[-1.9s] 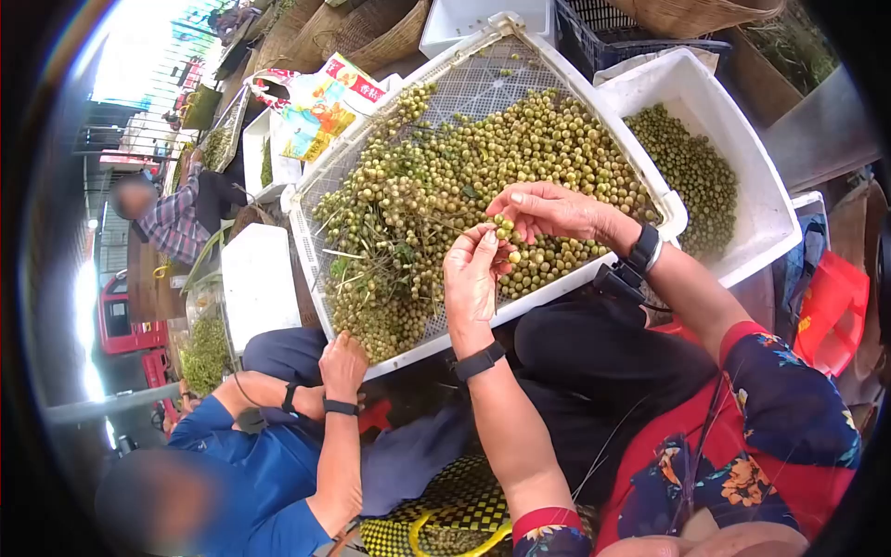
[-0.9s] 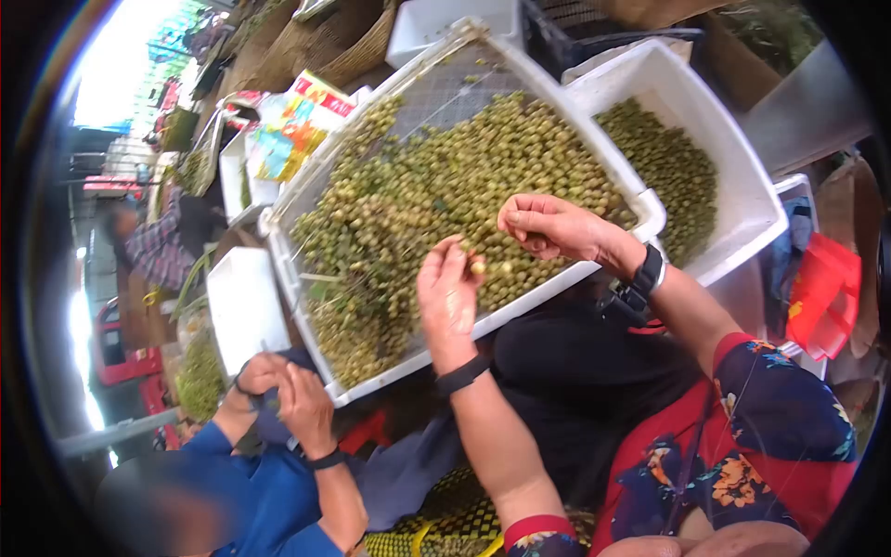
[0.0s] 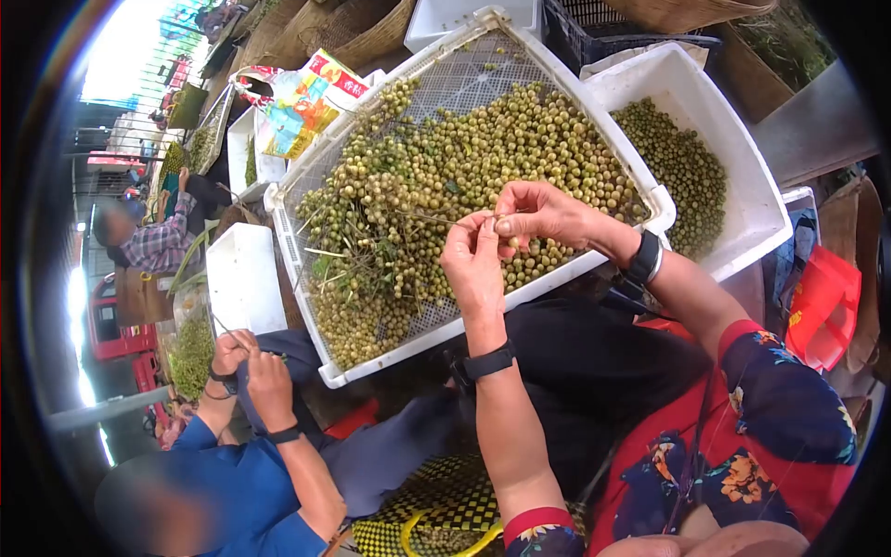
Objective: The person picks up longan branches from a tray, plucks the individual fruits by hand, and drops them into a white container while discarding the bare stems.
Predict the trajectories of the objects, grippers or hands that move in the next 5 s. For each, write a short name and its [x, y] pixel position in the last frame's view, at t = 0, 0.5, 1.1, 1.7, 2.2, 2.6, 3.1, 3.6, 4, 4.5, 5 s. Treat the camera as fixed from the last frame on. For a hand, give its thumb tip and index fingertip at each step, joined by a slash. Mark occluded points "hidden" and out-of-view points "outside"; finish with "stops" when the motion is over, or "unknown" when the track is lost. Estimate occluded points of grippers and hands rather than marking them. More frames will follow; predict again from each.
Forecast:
small longan sprig: [498, 227] [489, 227] [494, 223] [430, 239] hidden hidden hidden hidden hidden hidden hidden
short longan cluster: hidden hidden hidden hidden hidden hidden hidden hidden hidden [376, 295] [434, 279]
small green leaf: hidden hidden hidden [482, 263] [473, 247] [465, 233] [600, 302] [596, 302] hidden hidden hidden
left hand: [489, 218]/[490, 213] [479, 215]/[479, 210] [460, 218]/[460, 212] [414, 235]/[417, 228] [432, 404]/[422, 398] [414, 351]/[417, 340] [406, 278]/[374, 277] [383, 304]/[367, 297] [392, 266]/[353, 231] [370, 301]/[368, 310] [418, 270]/[425, 271]
right hand: [502, 226]/[502, 220] [506, 221]/[503, 225] [517, 217]/[491, 217] [529, 227]/[522, 221] [503, 261]/[492, 262] [479, 222]/[479, 223] [592, 291]/[583, 276] [547, 292]/[538, 281] [526, 290]/[518, 284] [504, 261]/[501, 259] [491, 220]/[468, 233]

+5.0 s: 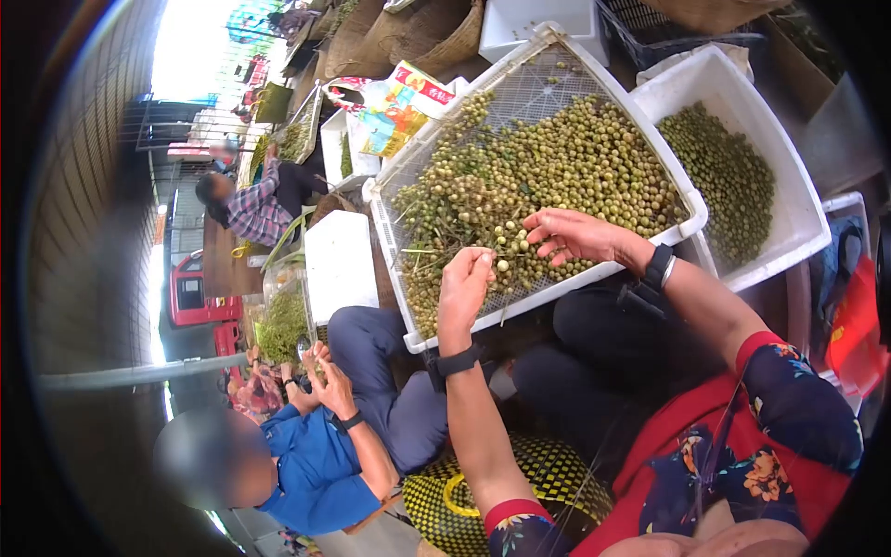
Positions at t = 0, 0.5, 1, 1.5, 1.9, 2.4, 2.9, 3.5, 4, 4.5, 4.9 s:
short longan cluster: [498, 260] [562, 247] [591, 239] [574, 225] [591, 223] [570, 226] [587, 229] [605, 248] [600, 239] [592, 235] [599, 242]
left hand: [486, 253]/[492, 254] [550, 248]/[555, 248] [575, 242]/[576, 243] [574, 233]/[577, 236] [586, 226]/[587, 234] [570, 227]/[573, 235] [586, 230]/[590, 230] [608, 252]/[619, 265] [600, 243]/[612, 253] [591, 238]/[604, 249] [600, 244]/[616, 252]
right hand: [543, 218]/[528, 227] [588, 211]/[567, 229] [593, 253]/[588, 253] [618, 208]/[607, 205] [604, 227]/[590, 213] [609, 200]/[609, 184] [613, 222]/[612, 232] [615, 230]/[596, 239] [608, 212]/[607, 229] [611, 238]/[603, 233] [620, 222]/[616, 223]

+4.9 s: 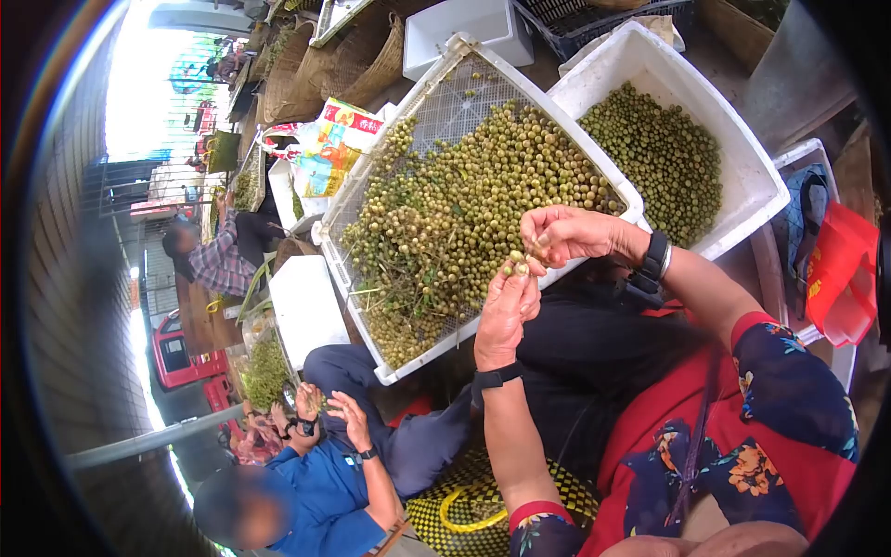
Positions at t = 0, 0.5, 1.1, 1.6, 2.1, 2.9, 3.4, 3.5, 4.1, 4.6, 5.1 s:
short longan cluster: [518, 263] [529, 264] [542, 264] [523, 297] [518, 307] [502, 332] hidden hidden hidden hidden hidden
long-stemmed longan branch: hidden hidden hidden hidden hidden hidden [448, 316] [442, 316] [439, 313] [440, 267] [468, 263]
left hand: [519, 265]/[538, 270] [531, 252]/[518, 253] [529, 265]/[538, 279] [515, 301]/[520, 306] [518, 311]/[528, 314] [499, 338]/[495, 343] [446, 370]/[443, 363] [449, 337]/[442, 329] [430, 333]/[432, 327] [468, 257]/[454, 245] [440, 256]/[449, 246]
right hand: [537, 239]/[533, 240] [513, 229]/[519, 243] [539, 244]/[532, 256] [530, 266]/[514, 288] [534, 293]/[515, 293] [511, 320]/[527, 331] [639, 185]/[628, 168] [619, 210]/[613, 193] [490, 312]/[445, 274] [477, 268]/[477, 252] [531, 188]/[519, 195]

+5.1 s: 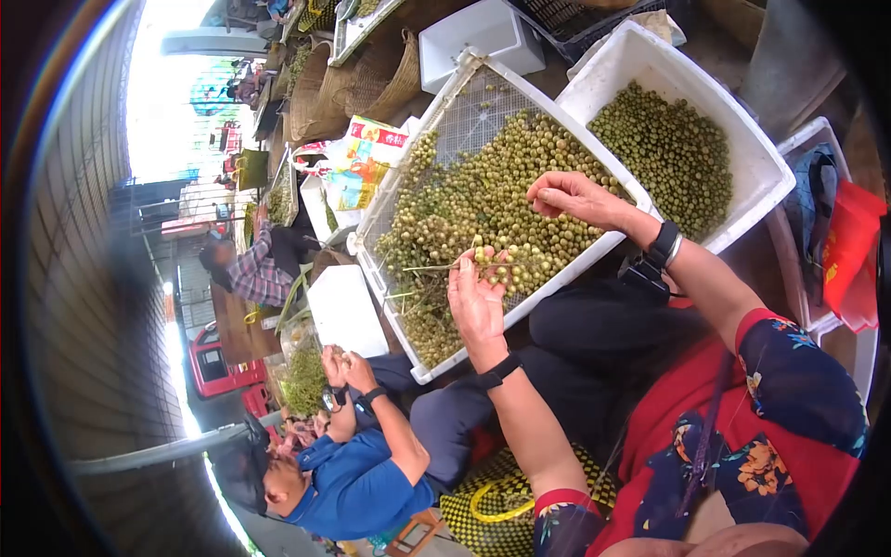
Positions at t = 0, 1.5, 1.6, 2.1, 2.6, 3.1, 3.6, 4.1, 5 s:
long-stemmed longan branch: [487, 265] [519, 239] [550, 228] [654, 173] [675, 155] [658, 170] [666, 188] [662, 187] [669, 197]
left hand: [463, 260]/[471, 251] [509, 228]/[521, 226] [538, 213]/[547, 209] [613, 157]/[630, 156] [681, 173]/[675, 152] [676, 191]/[672, 206] [677, 195]/[683, 201] [675, 197]/[682, 204] [681, 212]/[678, 212]
right hand: [540, 194]/[531, 201] [529, 225]/[523, 227] [553, 208]/[553, 210] [676, 128]/[669, 130] [670, 137]/[657, 145] [649, 158]/[650, 154] [650, 153]/[650, 153] [667, 132]/[681, 110] [659, 161]/[663, 162]

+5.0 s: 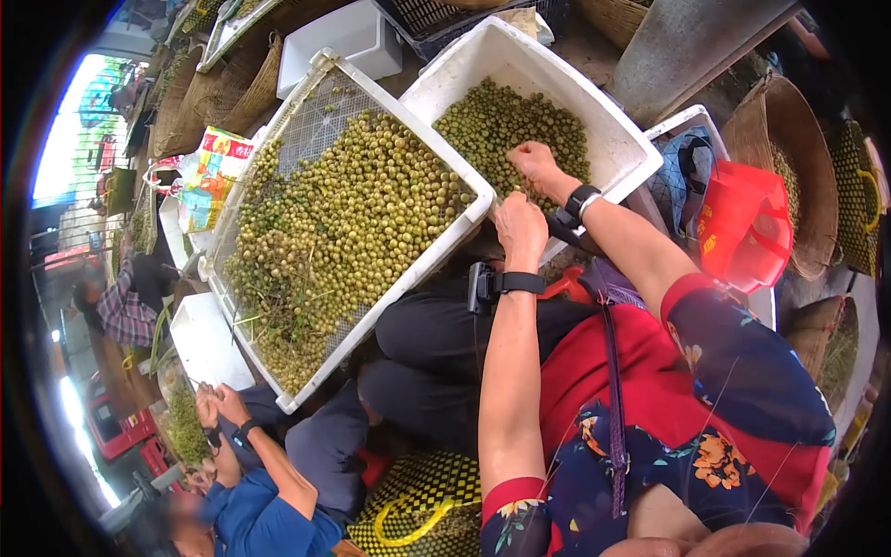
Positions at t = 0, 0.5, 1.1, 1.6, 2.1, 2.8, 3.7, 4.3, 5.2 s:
long-stemmed longan branch: [515, 187] [514, 170] [525, 165] [537, 186] [518, 176] [523, 174] [486, 246] hidden hidden
left hand: [529, 201]/[526, 201] [520, 184]/[526, 189] [523, 173]/[535, 180] [532, 188]/[544, 198] [518, 179]/[529, 189] [527, 188]/[534, 202] [489, 268]/[499, 280] [364, 443]/[362, 435] [290, 252]/[290, 251]
right hand: [507, 154]/[512, 155] [532, 127]/[536, 128] [527, 158]/[522, 154] [544, 171]/[538, 172] [532, 195]/[532, 188] [552, 169]/[547, 168] [528, 141]/[529, 139] [376, 241]/[374, 236] [365, 286]/[369, 289]

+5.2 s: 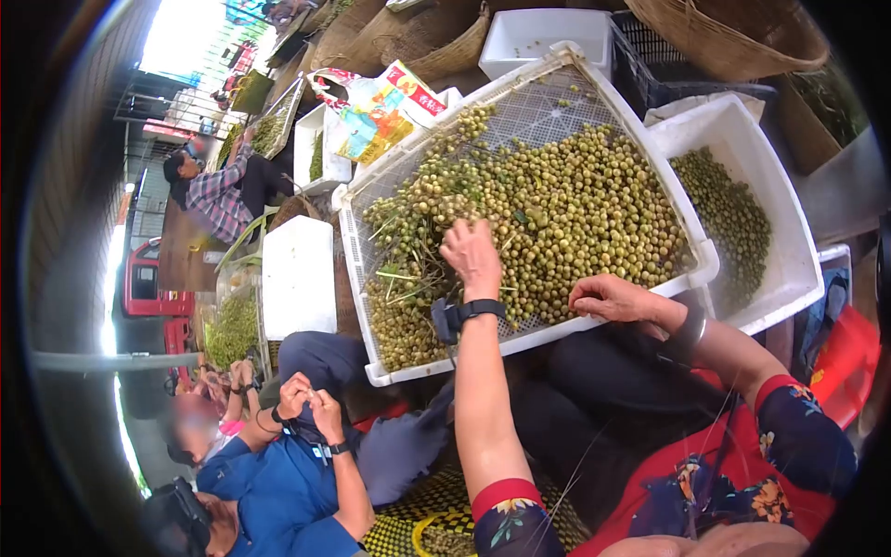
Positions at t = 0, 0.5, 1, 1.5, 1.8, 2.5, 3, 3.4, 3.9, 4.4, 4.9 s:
forked longan branch: [459, 217] [460, 213] [586, 242] [600, 248] [564, 238] [558, 239] [563, 241] [572, 244] [581, 236] [578, 244] [544, 238]
left hand: [484, 228]/[482, 226] [416, 204]/[432, 204] [586, 231]/[592, 233] [587, 237]/[593, 239] [548, 230]/[554, 228] [547, 237]/[546, 227] [557, 235]/[555, 224] [563, 238]/[563, 233] [579, 236]/[580, 228] [566, 236]/[567, 232] [530, 230]/[533, 229]
right hand: [577, 304]/[574, 309] [590, 267]/[586, 283] [604, 234]/[591, 234] [601, 195]/[606, 218] [621, 201]/[621, 205] [593, 244]/[581, 243] [585, 254]/[594, 258] [605, 248]/[611, 262] [602, 236]/[591, 239] [607, 244]/[603, 243] [613, 243]/[612, 238]

